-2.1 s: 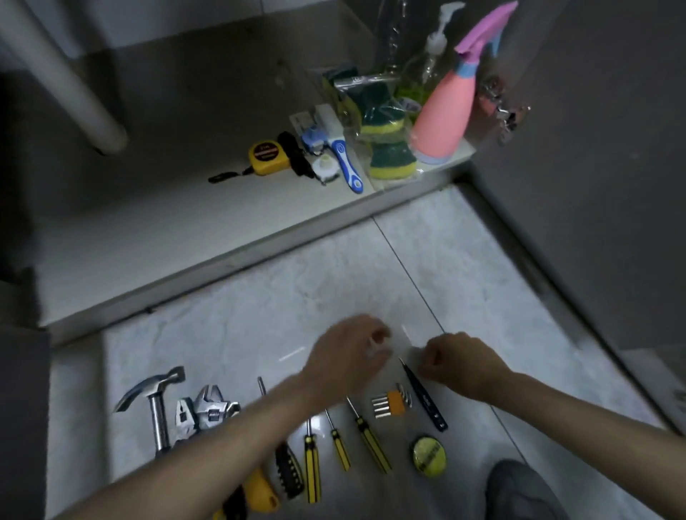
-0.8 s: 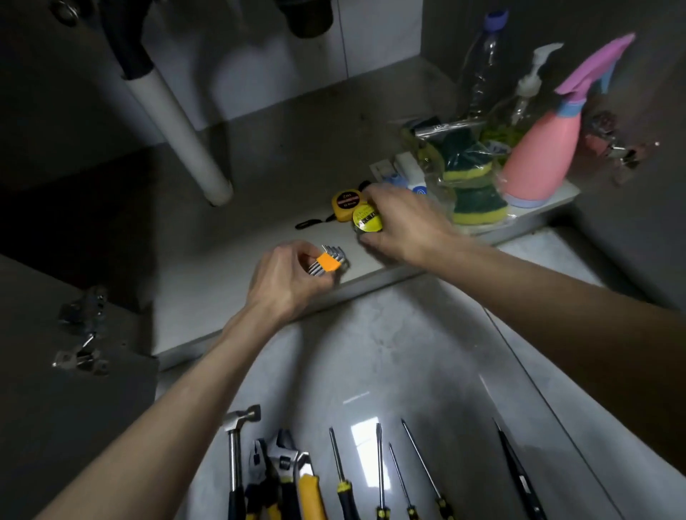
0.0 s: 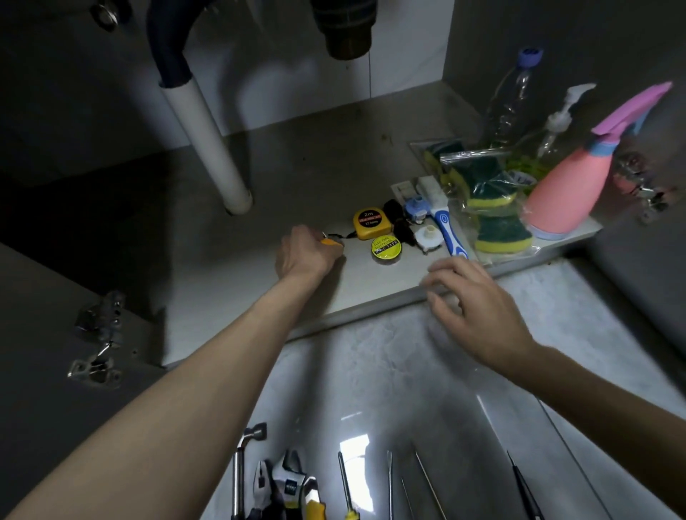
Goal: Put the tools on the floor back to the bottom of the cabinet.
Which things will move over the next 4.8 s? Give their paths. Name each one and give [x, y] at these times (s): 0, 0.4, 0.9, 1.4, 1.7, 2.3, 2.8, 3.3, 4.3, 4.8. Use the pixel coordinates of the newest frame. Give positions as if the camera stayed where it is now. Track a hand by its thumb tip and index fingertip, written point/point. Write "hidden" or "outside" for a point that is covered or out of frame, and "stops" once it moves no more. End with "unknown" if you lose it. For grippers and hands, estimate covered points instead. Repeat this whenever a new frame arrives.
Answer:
hex key set in orange holder: [331, 241] [356, 243] [359, 248] stops
slim black tester screwdriver: [524, 491] [524, 491] outside [480, 457] [388, 304] [374, 281] stops
claw hammer with black handle: [239, 477] [239, 477] [239, 477] [239, 477] [239, 477] [239, 477] [239, 477] [239, 477] [203, 508] [222, 441]
yellow-handled pliers: [262, 495] [262, 495] [262, 495] [262, 495] [262, 495] [262, 495] [262, 495] [262, 495] [262, 519] [363, 386]
left hand: [339, 245]/[328, 248] [361, 244]/[347, 258] [357, 254]/[347, 261] [364, 349]/[372, 358] [387, 330]/[382, 317] [361, 288]/[358, 276] [354, 289]/[347, 266] [279, 518]/[277, 490] [227, 510]/[224, 509] [242, 450]/[241, 433]
right hand: [434, 293]/[426, 287] [511, 413]/[508, 421] [503, 454]/[512, 460] [481, 428]/[493, 437] [403, 282]/[405, 288] [412, 267]/[406, 267] [421, 280]/[422, 268] [384, 477]/[397, 498] outside/[311, 511] [377, 382]/[395, 390]

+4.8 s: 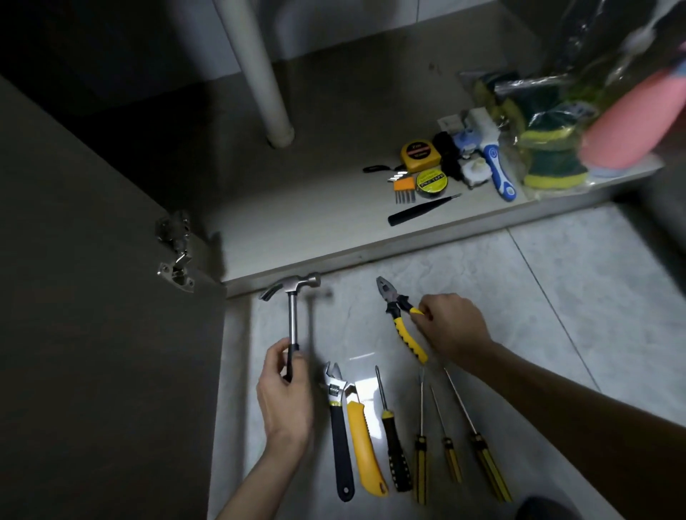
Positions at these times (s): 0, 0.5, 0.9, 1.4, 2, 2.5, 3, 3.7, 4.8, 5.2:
claw hammer with black handle: [293, 332] [262, 206] [258, 192] [258, 205] [256, 211] [241, 212] stops
yellow-handled pliers: [401, 311] [393, 303] [374, 283] [332, 238] [296, 208] [295, 208] [277, 201] [257, 202] stops
adjustable wrench: [339, 429] [339, 429] [339, 429] [339, 429] [339, 429] [339, 429] [339, 429] [339, 429] [312, 379] [311, 286]
yellow utility knife: [363, 443] [363, 443] [363, 443] [363, 443] [363, 443] [363, 443] [363, 443] [363, 443] [352, 418] [386, 332]
left hand: [296, 353]/[296, 339] [271, 218]/[278, 218] [265, 208]/[261, 210] [263, 214]/[258, 213] [261, 226]/[255, 228] [247, 223]/[240, 226] [248, 261]/[240, 246] [277, 335]/[281, 324] [314, 377]/[311, 386] [322, 295]/[317, 295]
right hand: [414, 308]/[430, 317] [394, 329]/[409, 310] [373, 304]/[384, 299] [336, 264]/[341, 240] [306, 248]/[319, 209] [299, 248]/[314, 212] [275, 243]/[296, 209] [309, 255]/[308, 259] [343, 429]/[374, 424] [378, 333]/[384, 348]

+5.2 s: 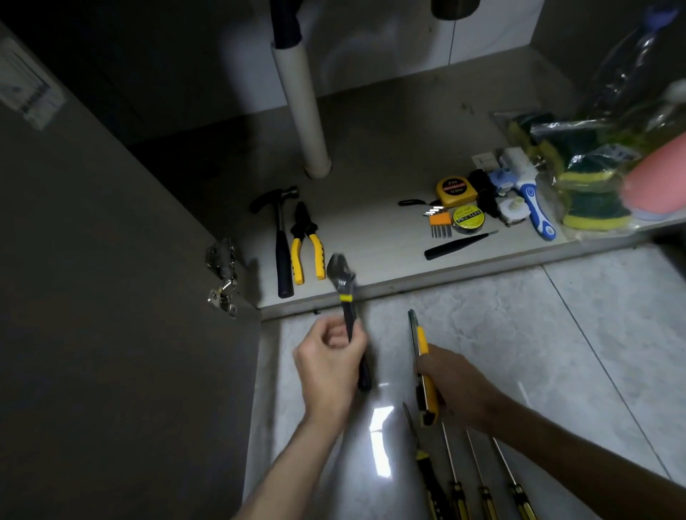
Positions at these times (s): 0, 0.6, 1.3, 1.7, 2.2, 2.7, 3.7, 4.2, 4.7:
claw hammer with black handle: [282, 242] [282, 242] [282, 242] [282, 242] [282, 242] [274, 209] [275, 222] [274, 225] [274, 238]
yellow-handled pliers: [305, 238] [305, 238] [305, 238] [305, 238] [305, 238] [291, 233] stops
adjustable wrench: [349, 316] [345, 244] [327, 239] [318, 246] [315, 241] stops
yellow utility knife: [422, 367] [403, 255] [350, 242] [353, 236] [343, 235] [341, 233] [325, 233] [329, 235] [342, 248]
left hand: [360, 326]/[355, 326] [358, 239]/[338, 233] [335, 230]/[318, 232] [321, 234]/[307, 240] [301, 234]/[280, 232] [301, 233]/[277, 235] [282, 251]/[271, 249] [282, 247]/[269, 246] [420, 404]/[410, 416]
right hand: [414, 368]/[420, 383] [418, 244]/[404, 257] [348, 263]/[369, 238] [361, 241]/[358, 242] [346, 255]/[361, 242] [356, 230]/[361, 238] [321, 253]/[337, 243] [325, 251]/[345, 246] [465, 422]/[486, 444]

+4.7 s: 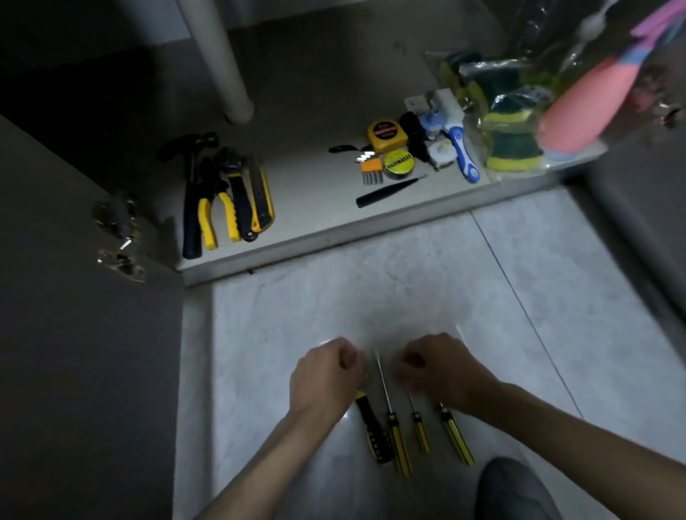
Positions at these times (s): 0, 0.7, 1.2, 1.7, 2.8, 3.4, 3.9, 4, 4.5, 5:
screwdriver with thick black and yellow grip: [370, 423] [347, 373] [323, 194] [273, 187] [274, 191] [284, 196] stops
yellow striped flathead screwdriver: [392, 418] [388, 405] [381, 257] [330, 175] [283, 182] [295, 189] stops
small yellow striped screwdriver: [418, 422] [418, 422] [418, 422] [418, 422] [418, 422] [418, 422] [418, 422] [418, 422] [396, 382] [394, 377]
long yellow striped Phillips screwdriver: [448, 421] [448, 421] [448, 421] [448, 421] [448, 421] [448, 421] [448, 421] [485, 414] [443, 331] [342, 306]
left hand: [357, 351]/[349, 364] [348, 364]/[337, 373] [324, 181]/[304, 201] [283, 173]/[260, 184] [272, 172]/[260, 187] [331, 194]/[328, 193] [414, 414]/[431, 399] [417, 408]/[432, 403] [378, 342]/[393, 343] [337, 326]/[334, 337]
right hand: [399, 363]/[417, 380] [380, 395]/[388, 391] [378, 247]/[371, 258] [321, 156]/[333, 168] [293, 185]/[293, 178] [360, 217]/[355, 231] [441, 405]/[452, 407] [444, 397]/[450, 399] [412, 324]/[420, 336] [364, 317]/[381, 333]

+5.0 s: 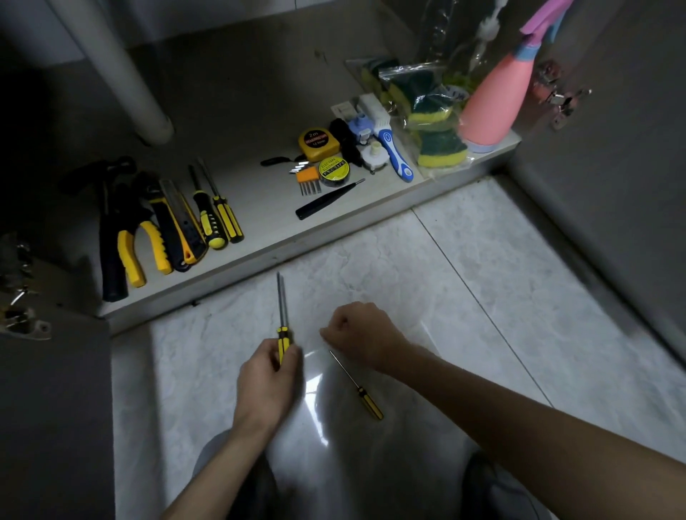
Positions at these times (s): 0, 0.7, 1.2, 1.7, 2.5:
small yellow striped screwdriver: [359, 388] [331, 286] [287, 158] [269, 186] [268, 185]
long yellow striped Phillips screwdriver: [283, 327] [282, 286] [255, 182] [250, 197] [247, 204]
left hand: [294, 345]/[292, 357] [294, 307]/[288, 318] [260, 183]/[244, 188] [256, 187]/[237, 184] [255, 194]/[230, 193]
right hand: [320, 331]/[340, 344] [328, 281]/[331, 292] [277, 142]/[300, 166] [262, 177]/[285, 182] [268, 191]/[279, 185]

